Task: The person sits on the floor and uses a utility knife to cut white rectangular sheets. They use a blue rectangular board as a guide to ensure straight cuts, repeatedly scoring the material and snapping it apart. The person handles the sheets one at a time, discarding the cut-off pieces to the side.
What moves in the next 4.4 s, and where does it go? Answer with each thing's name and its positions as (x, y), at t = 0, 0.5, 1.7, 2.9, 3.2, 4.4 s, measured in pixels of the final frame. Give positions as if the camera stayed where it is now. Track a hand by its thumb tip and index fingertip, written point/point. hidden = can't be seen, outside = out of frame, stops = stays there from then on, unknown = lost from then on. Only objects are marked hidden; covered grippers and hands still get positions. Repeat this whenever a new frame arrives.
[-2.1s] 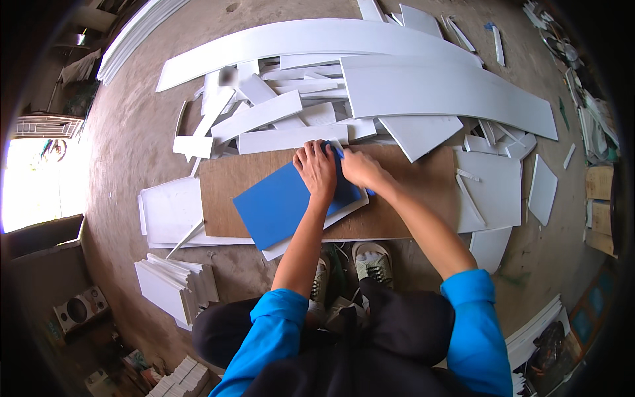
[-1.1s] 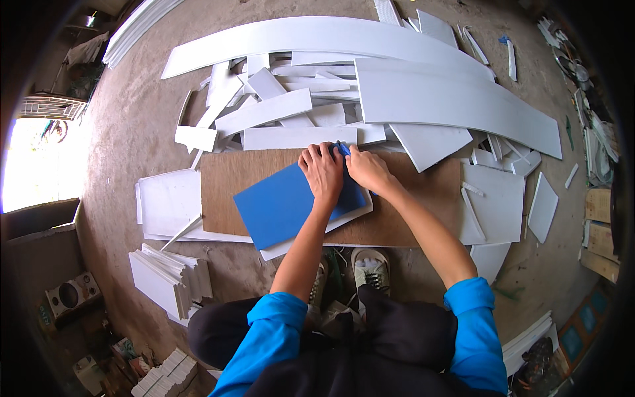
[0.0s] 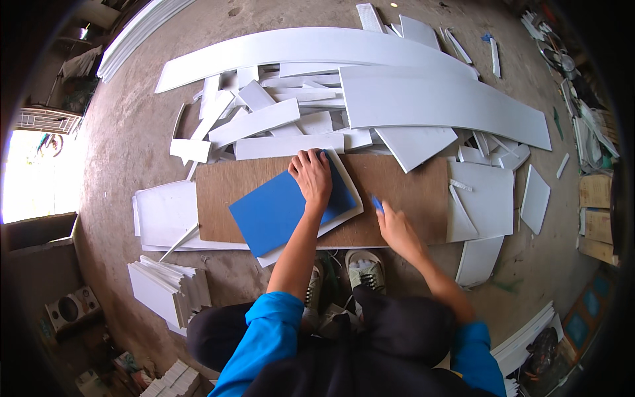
blue rectangular guide board: (290, 206) (292, 206) (292, 206) (279, 189) (261, 172) (255, 151)
white rectangular foam sheet: (297, 212) (297, 211) (300, 212) (273, 146) (339, 76) (331, 188)
blue utility knife: (379, 206) (336, 159) (390, 200) (293, 77) (526, 27) (425, 157)
left hand: (323, 154)/(315, 152) (325, 155)/(319, 153) (341, 181)/(321, 155) (263, 164)/(222, 147) (208, 150)/(190, 151) (354, 175)/(360, 145)
right hand: (380, 216)/(385, 215) (339, 164)/(347, 164) (385, 201)/(387, 209) (270, 107)/(288, 89) (479, 2)/(496, 17) (430, 165)/(427, 167)

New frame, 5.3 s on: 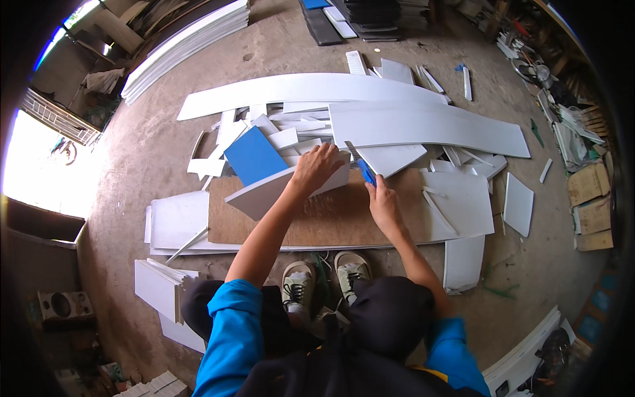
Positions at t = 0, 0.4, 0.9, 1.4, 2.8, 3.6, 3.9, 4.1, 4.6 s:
white rectangular foam sheet: (286, 187) (285, 188) (284, 188) (284, 189) (285, 189) (284, 188) (283, 189) (283, 188) (291, 164)
blue utility knife: (367, 173) (358, 177) (354, 178) (353, 180) (346, 178) (347, 175) (359, 172) (367, 170) (387, 165)
left hand: (339, 163)/(333, 150) (340, 155)/(334, 153) (339, 157)/(332, 155) (339, 159)/(332, 156) (345, 161)/(343, 156) (344, 159)/(339, 152) (344, 160)/(339, 153) (345, 159)/(337, 152) (295, 120)/(291, 109)
right hand: (368, 184)/(374, 183) (362, 189)/(368, 186) (356, 190)/(364, 184) (356, 190)/(362, 186) (345, 176)/(352, 176) (346, 176)/(349, 176) (347, 195)/(349, 194) (345, 203)/(351, 201) (383, 157)/(379, 165)

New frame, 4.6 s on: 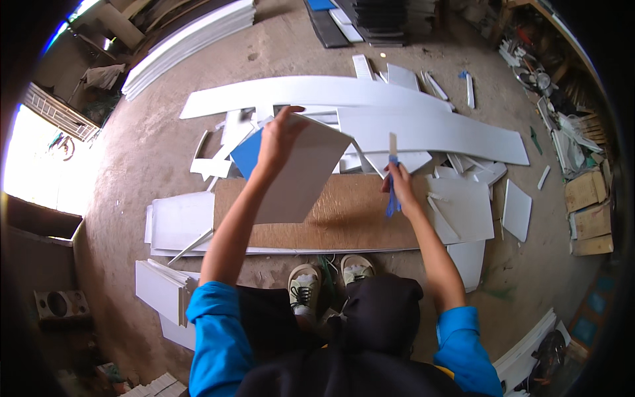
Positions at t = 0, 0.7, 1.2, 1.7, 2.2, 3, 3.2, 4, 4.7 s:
blue rectangular guide board: (253, 157) (253, 157) (253, 157) (273, 174) (253, 160) (329, 190) stops
white rectangular foam sheet: (302, 169) (288, 188) (321, 172) (345, 189) (330, 187) (323, 189) stops
blue utility knife: (393, 171) (355, 112) (371, 124) (382, 158) (366, 158) (363, 180) stops
narrow white foam strip: (361, 157) (416, 173) stops
left hand: (307, 125)/(303, 113) (252, 151)/(247, 142) (254, 130)/(252, 129) (274, 191)/(253, 195) (234, 174)/(228, 174) (290, 201)/(285, 191) (302, 203)/(291, 189) (308, 207)/(292, 187) (298, 165)/(278, 152)
right hand: (389, 163)/(384, 171) (328, 108)/(342, 108) (348, 130)/(362, 123) (365, 157)/(377, 155) (351, 158)/(361, 157) (350, 189)/(357, 183) (350, 190)/(358, 184) (350, 190)/(355, 180) (349, 192)/(353, 181)

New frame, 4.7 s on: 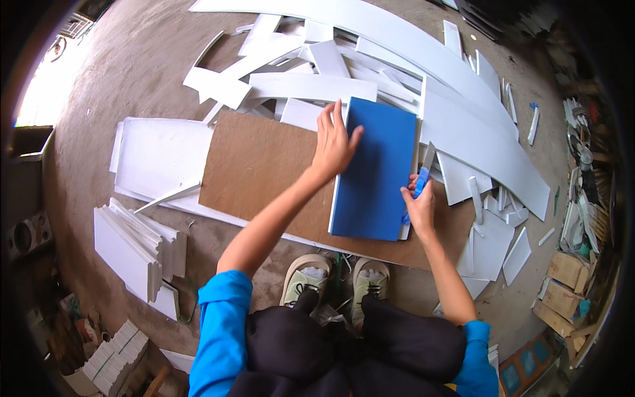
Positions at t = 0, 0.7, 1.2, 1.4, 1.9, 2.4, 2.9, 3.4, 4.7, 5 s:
blue rectangular guide board: (374, 169) (384, 169) (382, 175) (384, 177) (377, 176) (373, 172) (373, 172) (377, 172) (375, 191) (370, 191)
white rectangular foam sheet: (375, 170) (375, 173) (375, 170) (375, 169) (377, 170) (377, 171) (377, 171) (377, 172) (370, 187) (370, 188)
blue utility knife: (422, 182) (417, 183) (413, 175) (413, 175) (413, 174) (420, 178) (418, 179) (412, 173) (403, 191) (405, 190)
left hand: (359, 131)/(338, 102) (384, 122)/(377, 103) (366, 238)/(382, 197) (365, 236)/(384, 200) (370, 228)/(368, 185) (347, 242)/(330, 192) (342, 235)/(335, 195) (372, 245)/(370, 196) (343, 159)/(328, 133) (345, 162)/(347, 148)
right hand: (404, 189)/(413, 178) (397, 189)/(409, 181) (395, 182)/(408, 175) (394, 182)/(408, 175) (392, 184)/(410, 174) (398, 187)/(414, 178) (396, 187)/(411, 178) (392, 187)/(409, 178) (386, 204)/(400, 193) (387, 204)/(401, 190)

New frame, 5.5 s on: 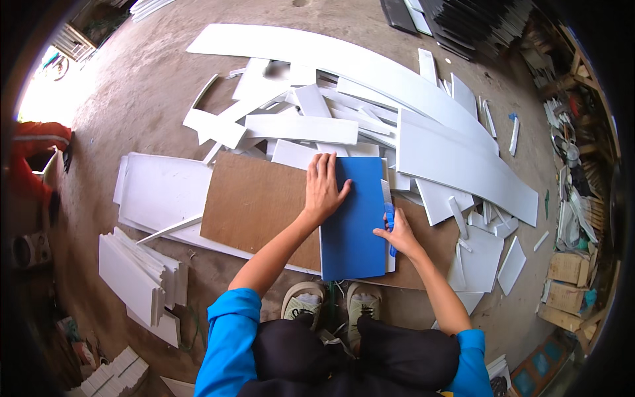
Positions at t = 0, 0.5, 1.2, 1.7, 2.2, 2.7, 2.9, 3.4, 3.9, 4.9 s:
blue rectangular guide board: (353, 217) (351, 220) (353, 219) (354, 216) (352, 218) (349, 219) (351, 218) (347, 217) (347, 220) (346, 228)
blue utility knife: (390, 217) (393, 213) (405, 212) (394, 187) (378, 171) (381, 251) (382, 255) (393, 206) (395, 184) (373, 178)
left hand: (349, 181)/(334, 153) (357, 198)/(371, 188) (370, 211)/(371, 187) (372, 211)/(372, 186) (371, 212)/(371, 186) (369, 211)/(372, 193) (371, 210)/(373, 193) (364, 191)/(366, 175) (367, 166)/(361, 158) unknown
right hand: (375, 232)/(386, 215) (384, 218)/(387, 214) (403, 210)/(398, 218) (392, 191)/(392, 187) (378, 176)/(382, 176) (382, 258)/(386, 258) (382, 260)/(385, 260) (393, 211)/(396, 213) (392, 187)/(395, 173) (374, 192)/(381, 183)

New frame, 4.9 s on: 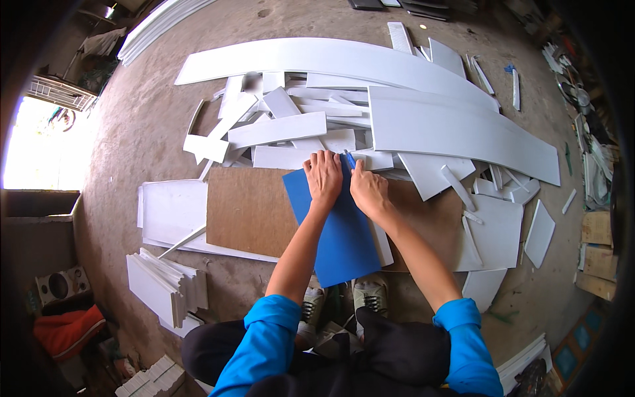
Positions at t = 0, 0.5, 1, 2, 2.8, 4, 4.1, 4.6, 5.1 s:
blue rectangular guide board: (335, 217) (335, 221) (331, 221) (333, 221) (323, 190) (326, 190) (325, 191) (326, 190) hidden
white rectangular foam sheet: (342, 215) (342, 219) (338, 219) (341, 220) (330, 188) (333, 189) (333, 190) (334, 188) hidden
blue utility knife: (351, 162) (351, 164) (376, 211) (373, 230) (372, 209) (377, 207) (366, 193) (362, 193) (378, 242)
right hand: (355, 175)/(362, 165) (359, 176)/(360, 174) (379, 222)/(385, 219) (377, 238)/(380, 232) (376, 218)/(377, 214) (380, 217)/(385, 212) (370, 203)/(374, 199) (363, 198)/(367, 196) (385, 254)/(386, 246)

